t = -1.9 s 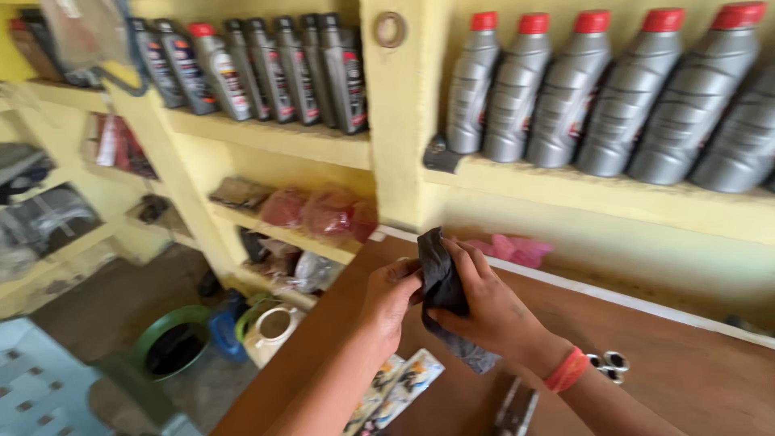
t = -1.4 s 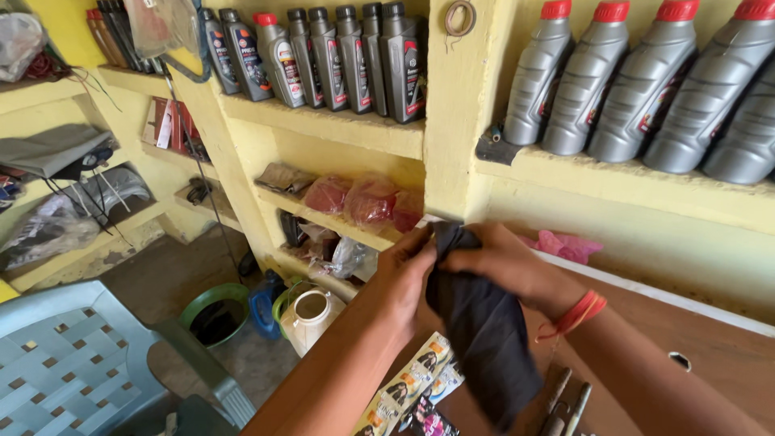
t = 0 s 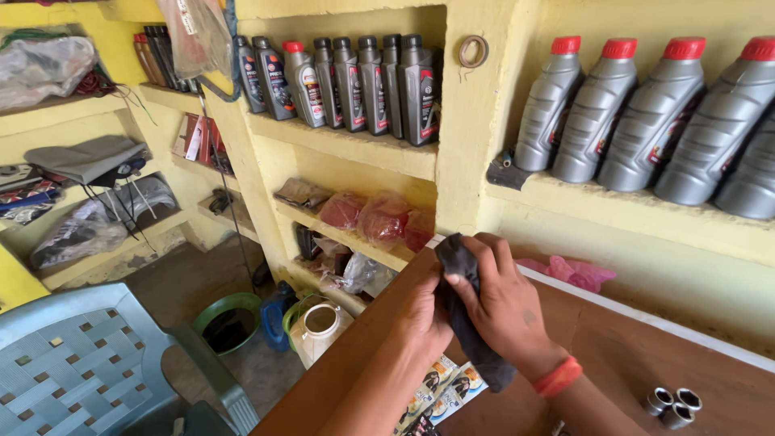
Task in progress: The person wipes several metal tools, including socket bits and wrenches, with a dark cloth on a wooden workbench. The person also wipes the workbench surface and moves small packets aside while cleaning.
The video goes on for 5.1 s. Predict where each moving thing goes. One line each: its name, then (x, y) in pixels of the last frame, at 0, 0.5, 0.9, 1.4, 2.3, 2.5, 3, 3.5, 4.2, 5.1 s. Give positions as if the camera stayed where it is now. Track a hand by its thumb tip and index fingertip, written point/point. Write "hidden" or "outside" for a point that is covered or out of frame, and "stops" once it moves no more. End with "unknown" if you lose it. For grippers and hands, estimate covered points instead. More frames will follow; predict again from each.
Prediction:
dark cloth: (467, 312) (504, 328) (487, 326) (478, 338) (462, 320) (472, 329) (491, 323) (530, 338) (519, 360) (533, 365)
chrome socket bit: hidden (452, 262) (448, 258) (445, 271) hidden hidden (462, 272) (449, 277) (434, 287) hidden
left hand: (441, 259)/(456, 255) (436, 264)/(445, 274) (433, 262)/(444, 266) (436, 270)/(438, 265) (434, 248)/(454, 257) (437, 250)/(453, 276) (452, 267)/(441, 264) (457, 283)/(443, 277) (442, 287)/(432, 281) (451, 267)/(443, 258)
right hand: (452, 278)/(470, 245) (488, 251)/(505, 236) (467, 293)/(474, 264) (466, 283)/(480, 262) (443, 248)/(450, 247) (454, 242)/(462, 255) (509, 243)/(492, 243) (507, 279)/(507, 260) (499, 309)/(507, 300) (503, 307)/(508, 298)

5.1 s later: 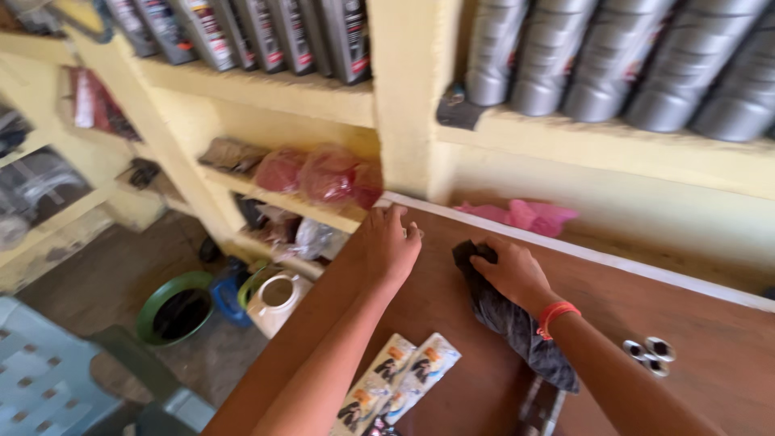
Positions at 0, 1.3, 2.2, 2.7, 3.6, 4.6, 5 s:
dark cloth: (509, 317) (623, 243) (485, 237) (467, 235) (470, 233) (438, 272) (452, 276)
chrome socket bit: (633, 351) (517, 284) (466, 248) (428, 220) (415, 226) (390, 236) (383, 244)
left hand: (410, 223)/(401, 213) (521, 284)/(528, 281) (445, 233)/(447, 227) (435, 225)/(440, 207) (401, 215)/(407, 226) (395, 226)/(398, 220) (418, 239)/(415, 239)
right hand: (473, 259)/(478, 247) (749, 169)/(711, 172) (469, 243)/(483, 193) (451, 240)/(451, 211) (462, 241)/(466, 191) (430, 246)/(438, 225) (439, 241)/(433, 239)

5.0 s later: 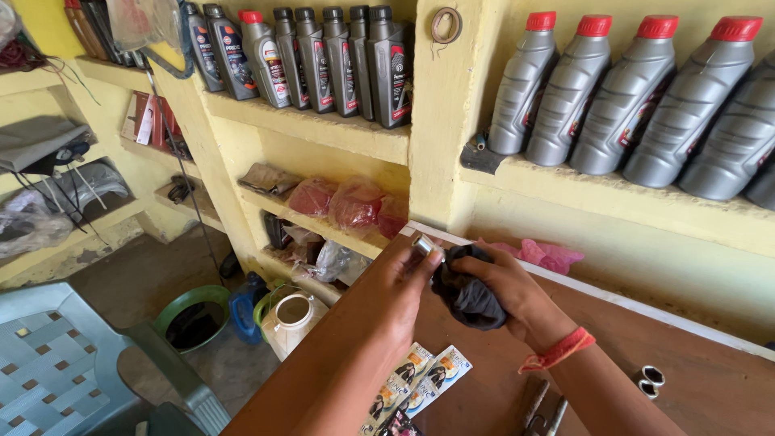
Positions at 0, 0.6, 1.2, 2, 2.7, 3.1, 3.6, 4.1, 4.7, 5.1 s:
dark cloth: (467, 291) (462, 271) (491, 291) (492, 288) (654, 349) (673, 369) (630, 342) (517, 294) (507, 294) (487, 319)
chrome socket bit: (424, 247) (434, 272) (415, 276) (416, 271) stops
chrome socket bit: (645, 390) (645, 390) (645, 390) (645, 390) (645, 390) (639, 396) (581, 320) (504, 260) (474, 266) (452, 282)
left hand: (443, 254)/(439, 257) (437, 285)/(432, 277) (424, 280)/(417, 275) (413, 269)/(405, 254) (615, 371)/(606, 349) (635, 410)/(608, 379) (576, 318)/(571, 323) (499, 262)/(509, 260) (455, 256)/(457, 266) (438, 271)/(442, 278)
right hand: (458, 260)/(452, 260) (444, 242)/(446, 248) (484, 262)/(480, 269) (478, 265)/(476, 272) (633, 327)/(646, 312) (652, 347)/(671, 333) (615, 319)/(621, 311) (498, 292)/(521, 258) (503, 257)/(485, 268) (476, 301)/(482, 279)

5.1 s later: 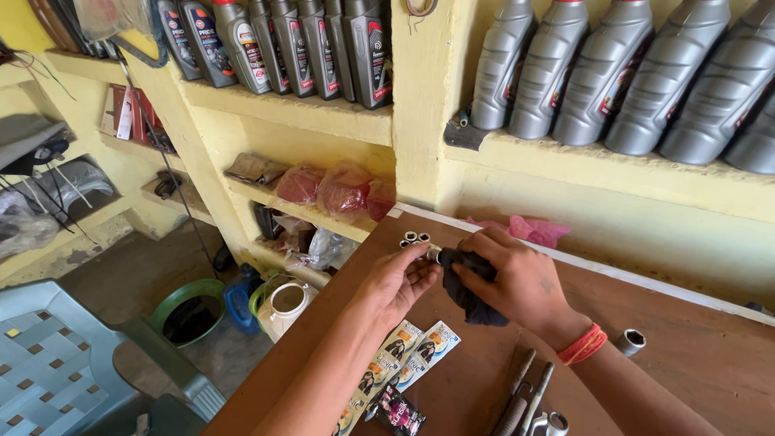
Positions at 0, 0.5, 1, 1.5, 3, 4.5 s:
dark cloth: (470, 288) (467, 313) (460, 272) (462, 291) (476, 275) (506, 281)
chrome socket bit: (434, 253) (441, 257) (434, 273) (428, 286) (430, 249) (430, 247)
chrome socket bit: (631, 343) (631, 343) (631, 343) (631, 343) (631, 343) (480, 272)
left hand: (423, 245)/(427, 253) (432, 257)/(440, 249) (424, 285)/(416, 216) (439, 299)/(441, 282) (434, 262)/(430, 245) (483, 275)/(490, 267)
right hand: (459, 271)/(464, 249) (455, 277)/(445, 283) (452, 254)/(457, 236) (448, 279)/(450, 261) (471, 255)/(473, 258) (496, 299)/(503, 241)

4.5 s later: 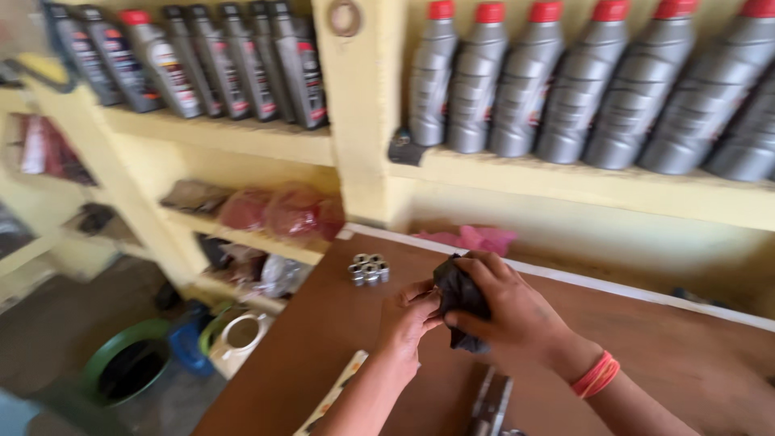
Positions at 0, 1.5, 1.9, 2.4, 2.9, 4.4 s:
dark cloth: (461, 300) (402, 340) (403, 308) (445, 291) (447, 302) (477, 294)
chrome socket bit: (435, 294) (352, 306) (367, 304) (381, 302) (376, 289) (363, 285)
left hand: (441, 294)/(447, 284) (354, 303)/(359, 291) (393, 310)/(391, 279) (394, 312)/(383, 299) (385, 296)/(375, 287) (414, 314)/(400, 327)
right hand: (453, 319)/(455, 260) (383, 311)/(382, 306) (391, 300)/(392, 270) (439, 260)/(435, 262) (441, 278)/(440, 279) (481, 265)/(479, 250)

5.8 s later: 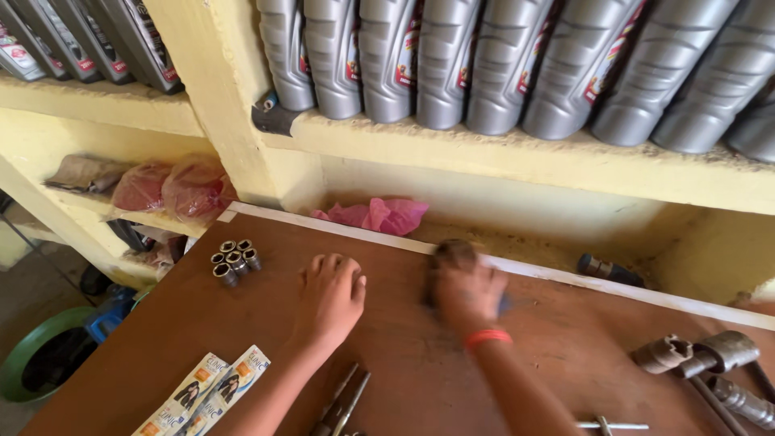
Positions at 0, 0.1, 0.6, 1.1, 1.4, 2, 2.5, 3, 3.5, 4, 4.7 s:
dark cloth: (455, 269) (510, 277) (408, 300) (479, 297) (447, 319) (407, 341) (429, 258) (570, 272) (440, 369) (456, 359) (484, 358)
dark metal rod tool: (333, 407) (333, 407) (333, 407) (333, 407) (333, 407) (333, 407) (333, 407) (333, 407) (333, 407) (333, 407) outside
left hand: (362, 279)/(356, 277) (368, 280)/(362, 279) (378, 292)/(372, 290) (338, 322)/(331, 321) (333, 336)/(324, 335) (372, 323)/(363, 323) (400, 296)/(390, 292) (409, 295)/(400, 291) (377, 322)/(369, 318) (318, 366)/(306, 371) (321, 432)/(306, 420)
right hand: (446, 278)/(444, 261) (494, 273)/(497, 252) (401, 315)/(404, 280) (473, 310)/(494, 274) (481, 330)/(489, 294) (429, 369)/(420, 319) (419, 277)/(419, 248) (559, 281)/(562, 251) (467, 377)/(437, 337) (468, 367)/(445, 334) (347, 406)/(325, 396)

